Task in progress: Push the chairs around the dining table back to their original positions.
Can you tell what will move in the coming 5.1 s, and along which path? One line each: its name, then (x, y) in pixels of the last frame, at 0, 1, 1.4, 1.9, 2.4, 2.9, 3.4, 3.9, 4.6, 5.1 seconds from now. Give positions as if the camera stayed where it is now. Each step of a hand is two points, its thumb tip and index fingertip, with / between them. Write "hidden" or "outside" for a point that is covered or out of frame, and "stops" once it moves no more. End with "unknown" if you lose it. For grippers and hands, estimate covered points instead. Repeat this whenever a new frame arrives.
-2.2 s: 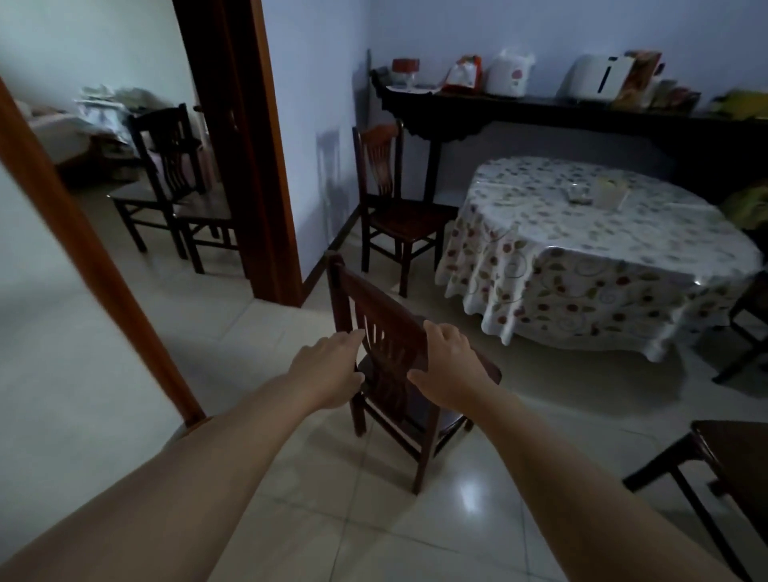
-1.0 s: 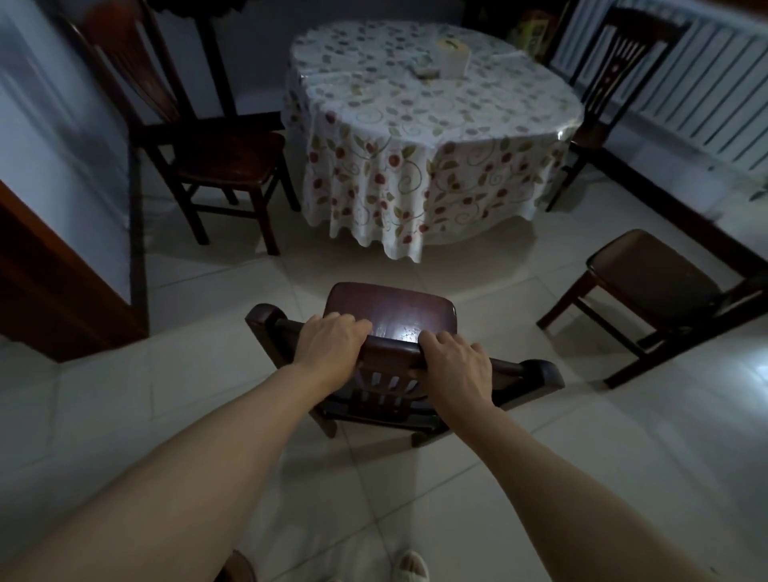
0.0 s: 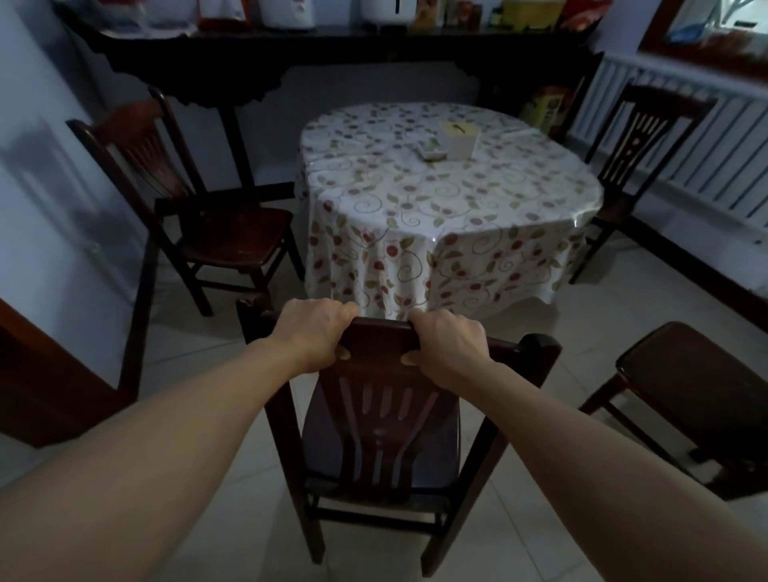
dark wooden chair: (384, 432) (434, 290) (441, 284) (443, 297) (439, 297) (432, 292) (425, 296) (417, 293) stops
left hand: (348, 345)/(346, 324) (435, 207)/(427, 187) (453, 203)/(445, 187) (458, 214)/(455, 201) (449, 207)/(455, 199) (437, 203)/(445, 192) (439, 204)/(445, 190) (454, 190)/(445, 165) (361, 142)/(351, 112) (237, 140)/(224, 103)
right hand: (400, 348)/(413, 326) (469, 199)/(472, 187) (479, 193)/(481, 184) (500, 211)/(490, 196) (502, 201)/(491, 193) (494, 197)/(487, 193) (493, 202)/(486, 194) (484, 187)/(472, 159) (395, 151)/(390, 118) (275, 140)/(270, 110)

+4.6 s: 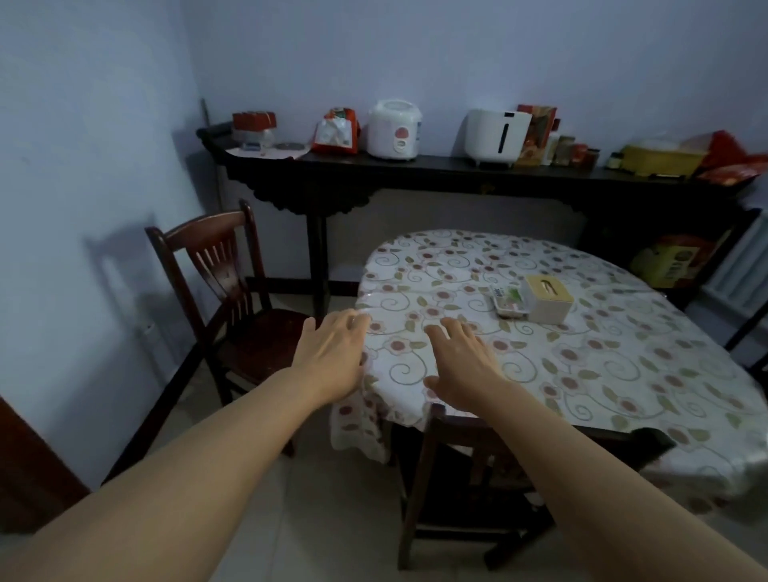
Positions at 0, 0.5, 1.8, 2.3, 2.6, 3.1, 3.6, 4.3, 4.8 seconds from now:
reddish-brown wooden chair: (246, 324) (246, 324) (246, 324) (246, 324) (257, 313) (262, 313) (282, 324) (309, 317) (322, 312)
left hand: (369, 359)/(368, 311) (234, 307)/(236, 262) (157, 221)/(174, 202) (195, 218)/(217, 208) (213, 225)/(227, 220) (224, 223)/(233, 223) (254, 233)/(269, 227) (296, 229)/(314, 221) (307, 238)/(321, 230)
right hand: (420, 374)/(425, 323) (281, 311)/(289, 273) (178, 221)/(193, 209) (178, 225)/(211, 217) (185, 231)/(213, 222) (194, 231)/(219, 225) (239, 239)/(250, 236) (289, 240)/(300, 234) (303, 248)/(318, 242)

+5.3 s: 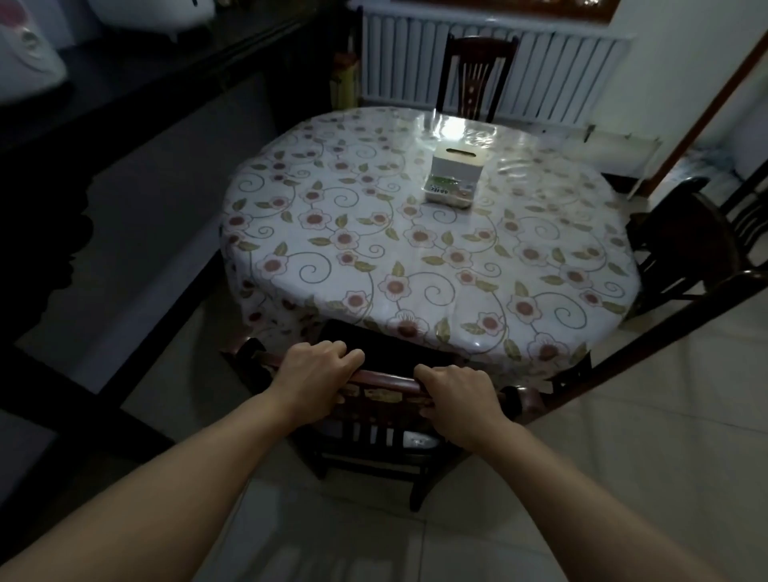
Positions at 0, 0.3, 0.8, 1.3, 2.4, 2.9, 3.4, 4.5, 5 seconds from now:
reddish-brown wooden chair: (378, 420) (374, 435) (371, 414) (370, 414) (379, 424) (391, 429) stops
left hand: (342, 396)/(350, 360) (331, 435)/(338, 400) (330, 396)/(337, 375) (329, 392)/(338, 376) (382, 411)/(367, 369) (424, 386)/(408, 345) (512, 375)/(500, 320) outside outside
right hand: (423, 401)/(417, 378) (436, 442)/(417, 414) (434, 409)/(423, 384) (437, 412)/(424, 390) (423, 429)/(433, 379) (456, 426)/(474, 359) (562, 411)/(586, 354) outside outside

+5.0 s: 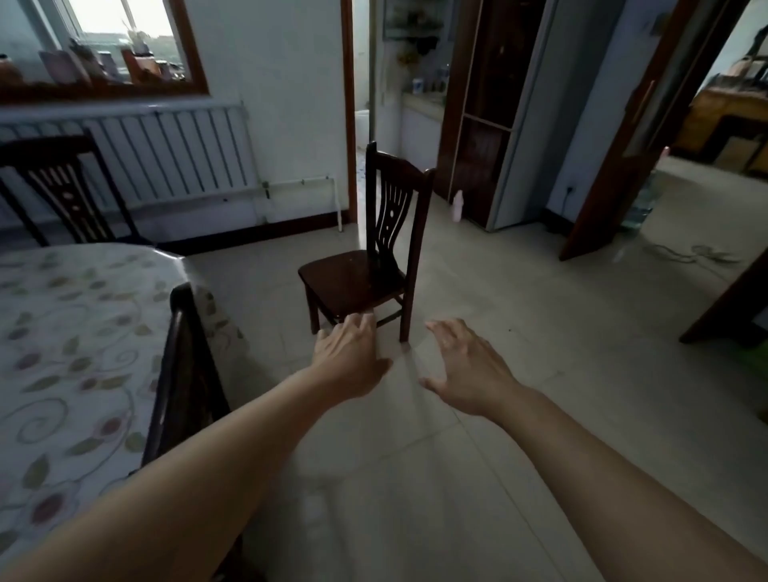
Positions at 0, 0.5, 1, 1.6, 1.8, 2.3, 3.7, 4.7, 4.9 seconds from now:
dark wooden chair with paper label: (370, 264) (370, 264) (370, 264) (370, 264) (370, 264) (370, 264) (335, 246) (209, 292) (209, 299)
left hand: (391, 354)/(373, 313) (466, 243)/(444, 222) (444, 184)/(424, 171) (439, 153)/(421, 152) (424, 150)/(407, 149) (406, 159)/(386, 160) (340, 173)/(331, 168) (190, 230)/(178, 224) (195, 243)/(185, 234)
right hand: (414, 374)/(426, 314) (491, 249)/(483, 216) (469, 188)/(461, 166) (453, 155)/(439, 140) (437, 151)/(422, 137) (406, 157)/(387, 144) (333, 163)/(324, 160) (190, 211)/(180, 208) (189, 223)/(179, 223)

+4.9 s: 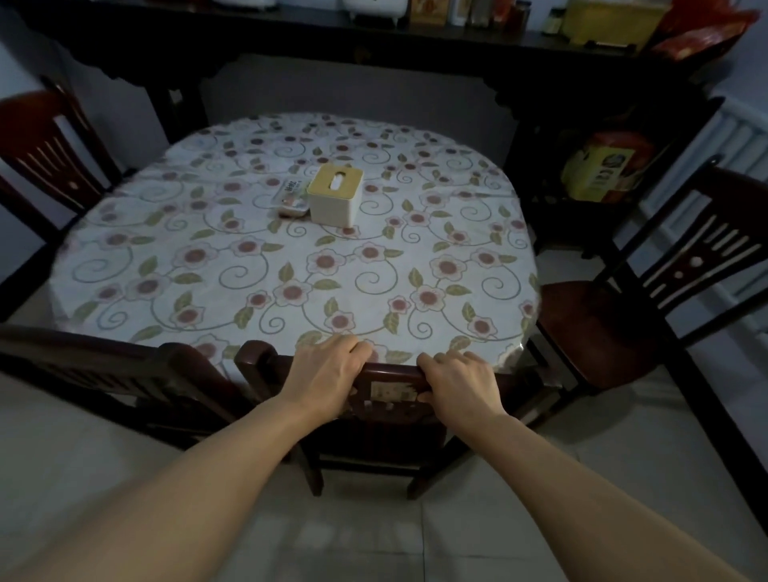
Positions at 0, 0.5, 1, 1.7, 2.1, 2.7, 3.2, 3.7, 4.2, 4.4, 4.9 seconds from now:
dark wooden chair with paper label: (384, 420) (380, 436) (379, 430) (492, 363) stops
left hand: (350, 386)/(358, 367) (339, 392)/(352, 379) (311, 386)/(327, 373) (359, 398)/(350, 343) (461, 377)/(454, 313) (750, 381)/(732, 311) outside outside outside outside outside/(766, 205)
right hand: (421, 379)/(420, 363) (421, 406)/(416, 383) (462, 401)/(459, 384) (461, 411)/(447, 350) (503, 405)/(510, 325) outside outside outside outside outside outside

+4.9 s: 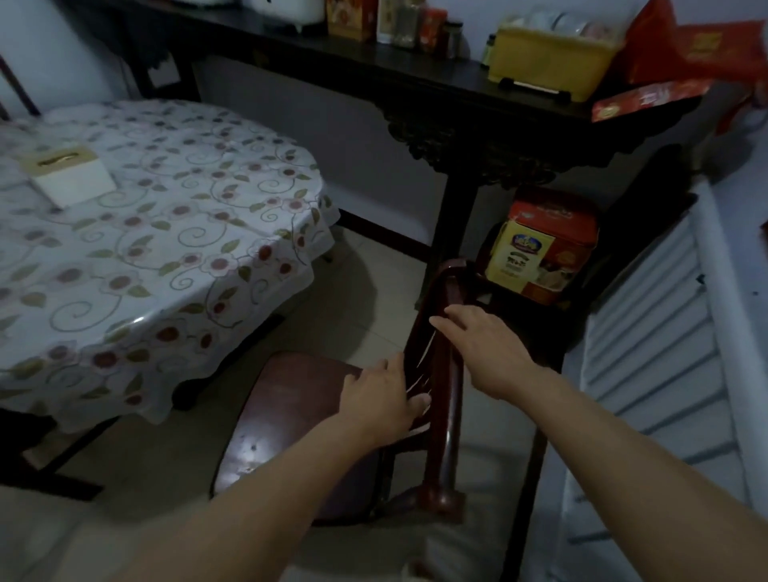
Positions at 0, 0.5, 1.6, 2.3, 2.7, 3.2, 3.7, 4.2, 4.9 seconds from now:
dark wooden chair with carved back: (378, 420) (361, 417) (273, 383) (290, 330) (306, 341) (313, 357) (305, 336) (297, 332) (298, 331)
left hand: (428, 391)/(402, 357) (447, 402)/(437, 376) (205, 296)/(193, 271) (248, 234)/(236, 208) (270, 279)/(253, 260) (280, 317)/(270, 304) (276, 303)/(267, 280) (264, 296)/(255, 272) (258, 278)/(255, 265)
right hand: (465, 354)/(431, 309) (443, 345)/(432, 346) (255, 276)/(232, 253) (281, 218)/(266, 201) (307, 242)/(299, 224) (350, 266)/(341, 261) (331, 237)/(318, 229) (322, 231)/(310, 221) (329, 230)/(321, 221)

